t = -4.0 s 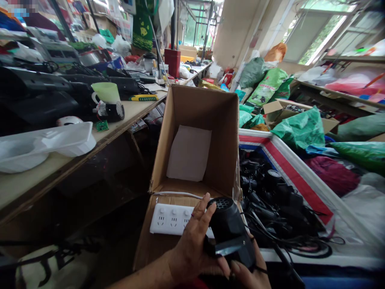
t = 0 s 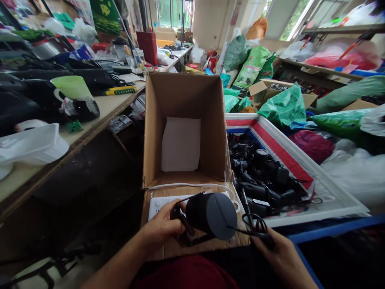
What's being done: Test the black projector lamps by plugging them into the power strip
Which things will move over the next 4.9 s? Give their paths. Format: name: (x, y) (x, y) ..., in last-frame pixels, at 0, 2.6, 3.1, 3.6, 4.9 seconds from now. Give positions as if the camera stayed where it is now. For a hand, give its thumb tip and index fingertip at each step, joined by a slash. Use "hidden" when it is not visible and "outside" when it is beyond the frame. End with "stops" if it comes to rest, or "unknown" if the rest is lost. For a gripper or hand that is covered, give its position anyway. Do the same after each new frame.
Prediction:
black projector lamp: (209, 215) (210, 197) (212, 198) (213, 202) (246, 248)
left hand: (183, 232)/(188, 214) (187, 209)/(185, 194) (189, 213)/(190, 194) (187, 212)/(188, 195) (215, 254)/(220, 235)

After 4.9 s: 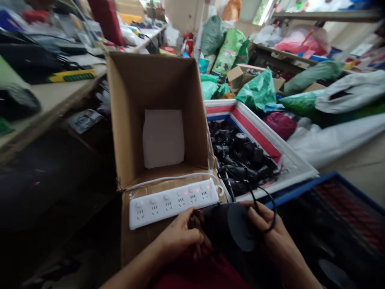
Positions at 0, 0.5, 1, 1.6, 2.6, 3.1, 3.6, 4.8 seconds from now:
black projector lamp: (229, 227) (241, 248) (239, 243) (238, 240) (239, 244) (241, 241) (240, 248) (266, 255)
left hand: (200, 240)/(204, 221) (241, 251)/(220, 226) (241, 252)/(222, 229) (250, 250)/(226, 230) (248, 254)/(225, 235) (243, 235)/(224, 229) (244, 249)/(224, 238) outside/(260, 271)
right hand: (245, 208)/(236, 203) (254, 241)/(248, 240) (250, 238)/(248, 244) (250, 229)/(250, 242) (251, 235)/(250, 245) (255, 229)/(251, 243) (251, 251)/(248, 250) (289, 269)/(251, 253)

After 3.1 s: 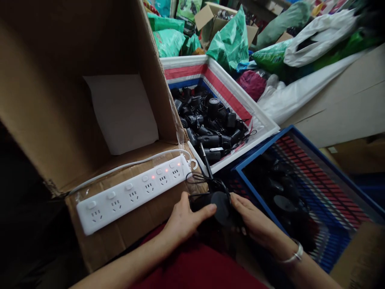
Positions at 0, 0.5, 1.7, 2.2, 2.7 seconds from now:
black projector lamp: (214, 210) (213, 216) (236, 215) (235, 226) (233, 239)
left hand: (215, 205)/(198, 202) (216, 218)/(198, 210) (228, 253)/(230, 231) unknown
right hand: (226, 196)/(223, 207) (222, 217)/(221, 213) (254, 222)/(223, 216) unknown

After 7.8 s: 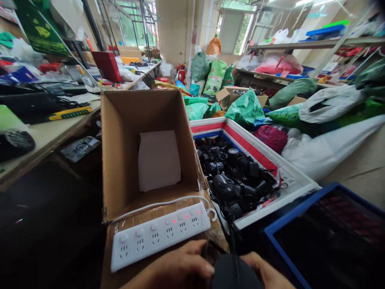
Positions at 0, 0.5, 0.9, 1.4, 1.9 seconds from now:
black projector lamp: (232, 272) (223, 267) (218, 279) (225, 283) (210, 252)
left hand: (212, 282)/(223, 265) (210, 288)/(216, 262) outside/(212, 272) outside/(214, 270) (184, 257)/(191, 228)
right hand: (245, 282)/(234, 257) (223, 218)/(224, 214) (225, 232)/(236, 231) (233, 216)/(236, 229) (226, 260)/(227, 264)

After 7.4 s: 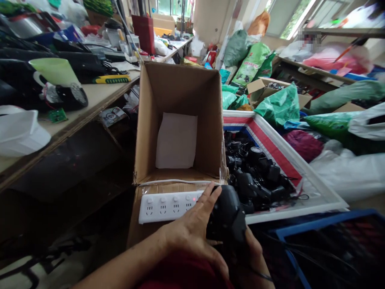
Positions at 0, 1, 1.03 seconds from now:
black projector lamp: (229, 218) (223, 230) (222, 229)
left hand: (225, 277)/(216, 185) (217, 195)/(217, 203) (216, 195)/(215, 203)
right hand: (240, 232)/(232, 224) (245, 227)/(225, 235) (245, 227)/(225, 235)

